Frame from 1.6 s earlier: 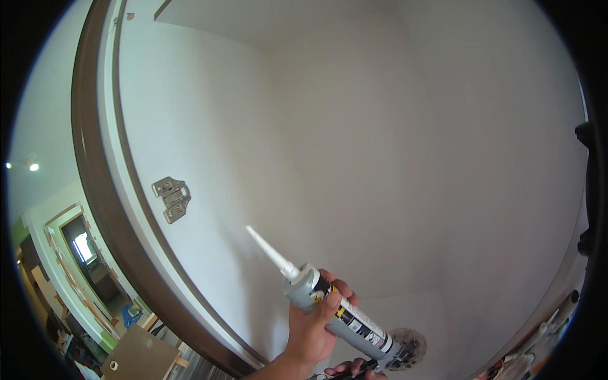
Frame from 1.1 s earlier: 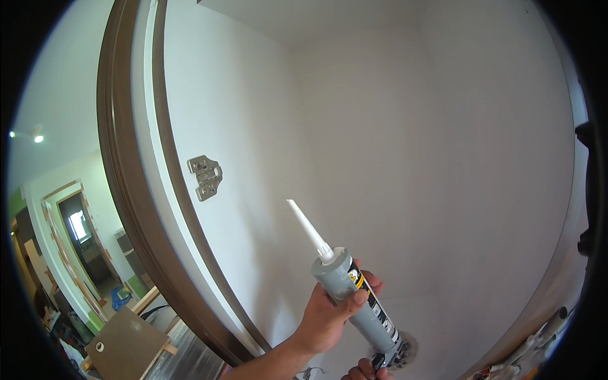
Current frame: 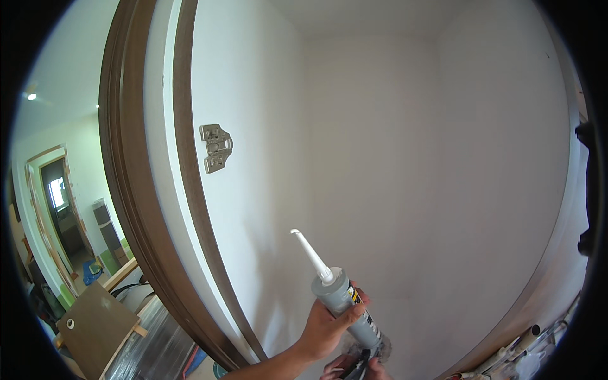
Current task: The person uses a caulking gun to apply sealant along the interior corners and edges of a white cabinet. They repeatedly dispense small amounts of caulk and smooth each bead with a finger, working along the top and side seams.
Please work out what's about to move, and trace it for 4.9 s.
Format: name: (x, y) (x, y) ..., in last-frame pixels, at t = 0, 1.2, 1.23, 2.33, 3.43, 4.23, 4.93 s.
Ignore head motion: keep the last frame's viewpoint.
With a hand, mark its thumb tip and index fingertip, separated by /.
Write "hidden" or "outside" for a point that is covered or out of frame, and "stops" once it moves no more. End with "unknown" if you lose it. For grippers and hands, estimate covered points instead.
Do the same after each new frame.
caulking gun with white nozzle: (349, 306) (329, 312) (329, 313) hidden (362, 345) (358, 345) (355, 345)
left hand: (362, 308)/(355, 286) (349, 314)/(342, 307) (348, 315)/(341, 307) (374, 357)/(355, 344) (377, 357)/(360, 346) (378, 357)/(360, 345) (371, 350)/(351, 338)
right hand: (353, 371)/outside (334, 259)/(329, 244) (337, 254)/(330, 240) (346, 81)/(335, 68) (348, 109)/(336, 93) (356, 87)/(341, 66) (354, 125)/(340, 103)

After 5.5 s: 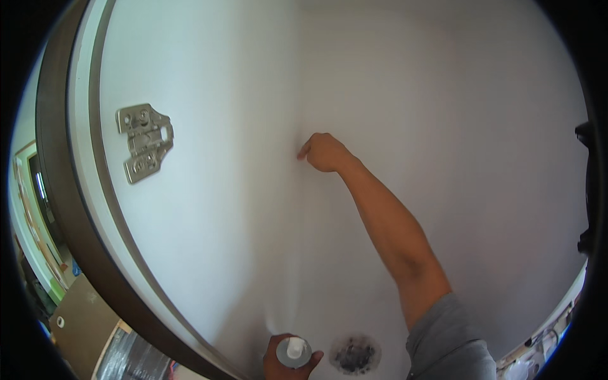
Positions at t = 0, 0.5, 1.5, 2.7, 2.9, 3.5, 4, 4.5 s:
caulking gun with white nozzle: (294, 354) (254, 341) (298, 340) (350, 298) (349, 297) (363, 299) (340, 314) (324, 332)
stained gray and white rag: (355, 354) (346, 341) (341, 375) stops
left hand: (319, 353)/(295, 340) (288, 352)/(267, 325) (309, 352)/(314, 308) (357, 307)/(364, 268) (353, 310)/(356, 264) (367, 317)/(371, 269) (362, 326)/(352, 289) (345, 348)/(334, 314)
right hand: (318, 154)/(304, 143) (349, 339)/(350, 329) outside/(306, 379) (354, 369)/outside (356, 369)/outside (367, 375)/outside outside (324, 292)/(327, 264)

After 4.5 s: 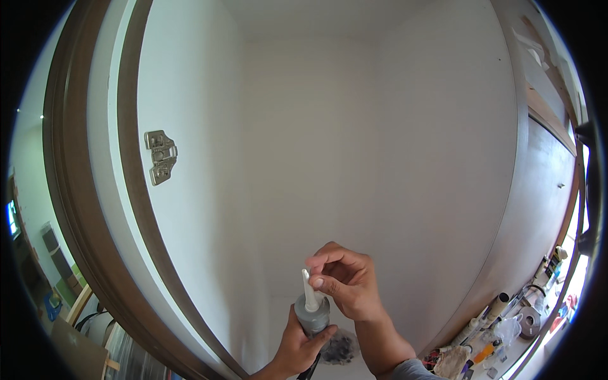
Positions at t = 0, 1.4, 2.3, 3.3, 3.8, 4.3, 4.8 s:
caulking gun with white nozzle: (313, 320) hidden hidden hidden hidden hidden (263, 343)
left hand: (334, 328)/(317, 305) (296, 315)/(283, 308) (303, 313)/(284, 305) (305, 318)/(280, 309) (305, 322)/(280, 311) (302, 323)/(280, 306) (283, 349)/(268, 329)
right hand: (312, 280)/(310, 261) (378, 69)/(384, 51) (374, 61)/(384, 47) (376, 61)/(386, 46) (378, 67)/(385, 50) (377, 93)/(380, 83) (326, 322)/(326, 307)

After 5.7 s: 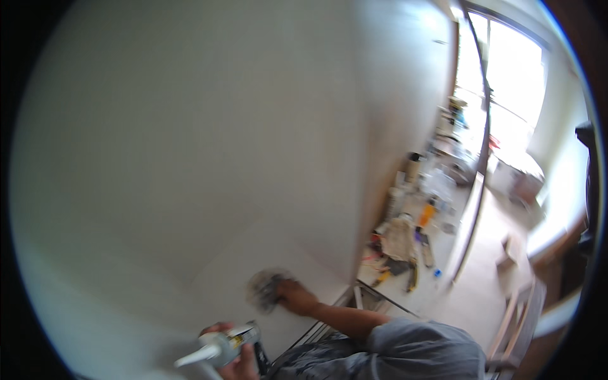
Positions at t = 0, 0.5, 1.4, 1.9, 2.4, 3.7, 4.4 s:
caulking gun with white nozzle: (231, 346) (265, 369) outside outside outside outside outside
stained gray and white rag: (269, 290) (269, 289) (283, 304) (283, 303) (281, 298) stops
left hand: (250, 343)/(214, 327) (291, 372)/(261, 357) outside outside outside outside outside
right hand: (281, 303)/(276, 295) (288, 295)/(284, 287) (292, 301)/(291, 293) (291, 296)/(279, 285) (283, 295)/(281, 277) stops

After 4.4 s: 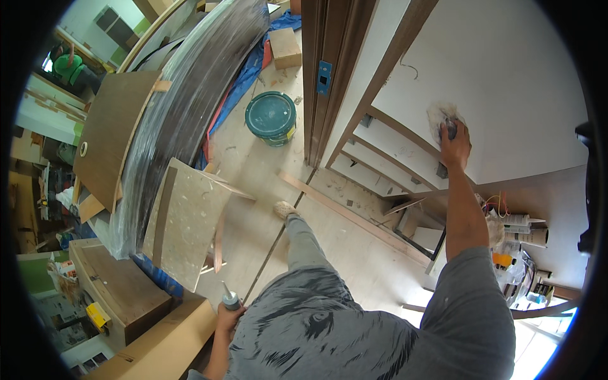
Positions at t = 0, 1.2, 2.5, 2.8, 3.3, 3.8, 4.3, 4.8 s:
caulking gun with white nozzle: (231, 302) (387, 178) hidden hidden (548, 40) (526, 51) (508, 48) (486, 40)
stained gray and white rag: (445, 123) (436, 129) (488, 96) stops
left hand: (246, 309)/(239, 303) (409, 200)/(404, 177) unknown
right hand: (445, 125)/(456, 121) (447, 130)/(447, 124) (543, 111)/(530, 109) (540, 112)/(527, 118) (532, 116)/(518, 125) (558, 88)/(563, 77) unknown

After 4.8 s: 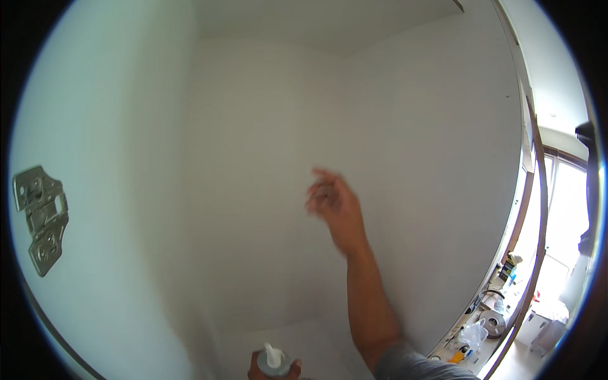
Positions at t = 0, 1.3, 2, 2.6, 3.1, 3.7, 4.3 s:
caulking gun with white nozzle: (274, 363) hidden hidden outside (280, 366) (311, 329) (311, 332)
left hand: (297, 360)/(278, 355) (299, 379)/(281, 369) outside/(291, 375) outside (311, 363)/(287, 352) (344, 329)/(317, 309) (342, 334)/(317, 312)
right hand: (315, 203)/(314, 176) (355, 83)/(356, 82) (349, 115)/(351, 114) (322, 161)/(323, 156) outside outside (367, 376)/outside

